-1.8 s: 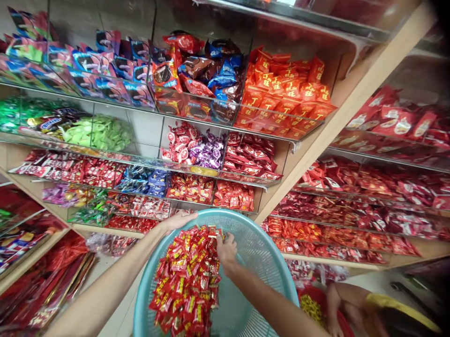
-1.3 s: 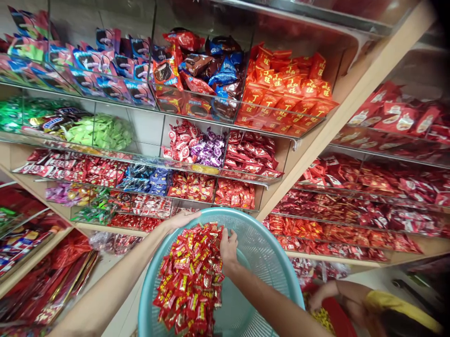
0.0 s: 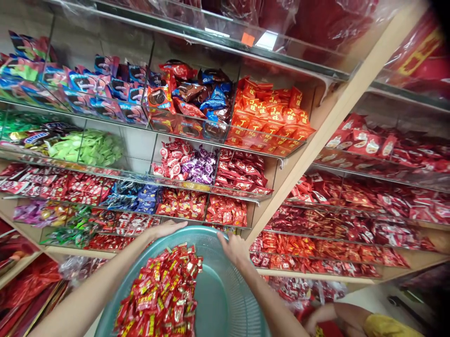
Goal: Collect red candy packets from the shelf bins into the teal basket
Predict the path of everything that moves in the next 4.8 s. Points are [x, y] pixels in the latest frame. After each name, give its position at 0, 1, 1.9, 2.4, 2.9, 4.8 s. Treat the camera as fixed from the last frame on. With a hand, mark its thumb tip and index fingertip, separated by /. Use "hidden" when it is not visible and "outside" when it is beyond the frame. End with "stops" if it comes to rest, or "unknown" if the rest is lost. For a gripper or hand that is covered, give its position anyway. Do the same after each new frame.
teal plastic basket: [186, 295] [196, 295] [191, 296] [193, 289] [194, 291] [196, 291]
red candy packet: hidden hidden hidden hidden [239, 218] [211, 261]
left hand: [188, 224]/[184, 237] [198, 221]/[185, 227] [196, 218]/[186, 231] stops
right hand: [221, 233]/[227, 239] [222, 214]/[230, 211] [205, 272]/[207, 258] [235, 217]/[239, 220] [236, 216]/[244, 219] [233, 216]/[241, 217]

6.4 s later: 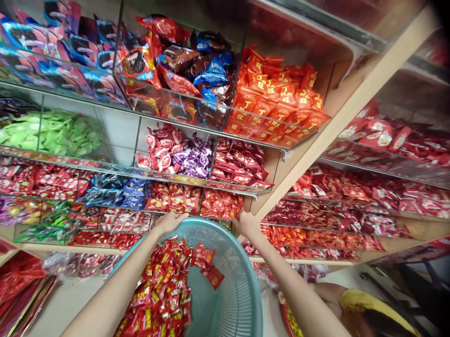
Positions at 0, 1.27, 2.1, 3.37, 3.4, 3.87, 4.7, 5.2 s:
red candy packet: hidden hidden hidden hidden hidden [230, 211] [233, 224] [217, 266]

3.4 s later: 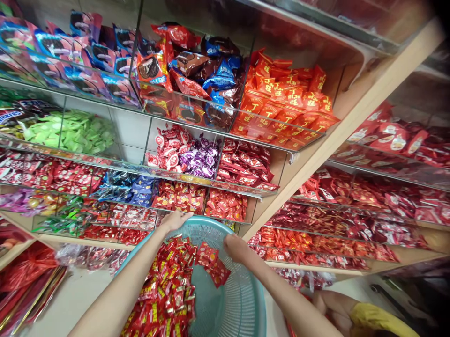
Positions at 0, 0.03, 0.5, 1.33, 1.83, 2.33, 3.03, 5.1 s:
red candy packet: hidden hidden [234, 212] [237, 224] [221, 265] hidden hidden hidden
right hand: [228, 247]/[225, 247] [229, 243]/[227, 244] [234, 208]/[235, 208] [239, 220]/[242, 222] [222, 254]/[224, 255] unknown

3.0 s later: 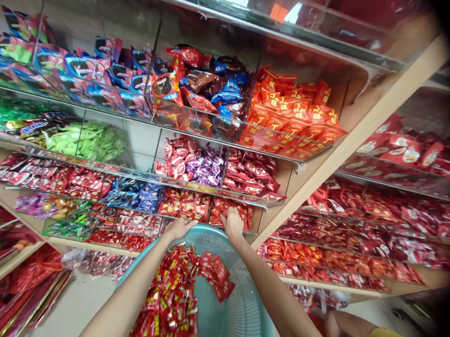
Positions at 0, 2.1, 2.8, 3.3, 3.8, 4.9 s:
right hand: [224, 215]/[227, 213] [214, 249]/[220, 256] [232, 218]/[234, 221] [229, 217]/[229, 221] [239, 225]/[240, 227] [229, 288]/[224, 296]

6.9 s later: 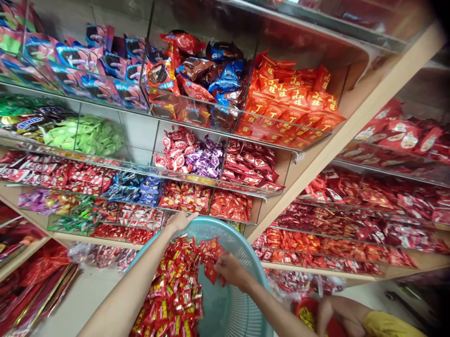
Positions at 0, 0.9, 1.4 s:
right hand: [216, 267]/[219, 278] [212, 275]/[219, 279] [219, 224]/[220, 223]

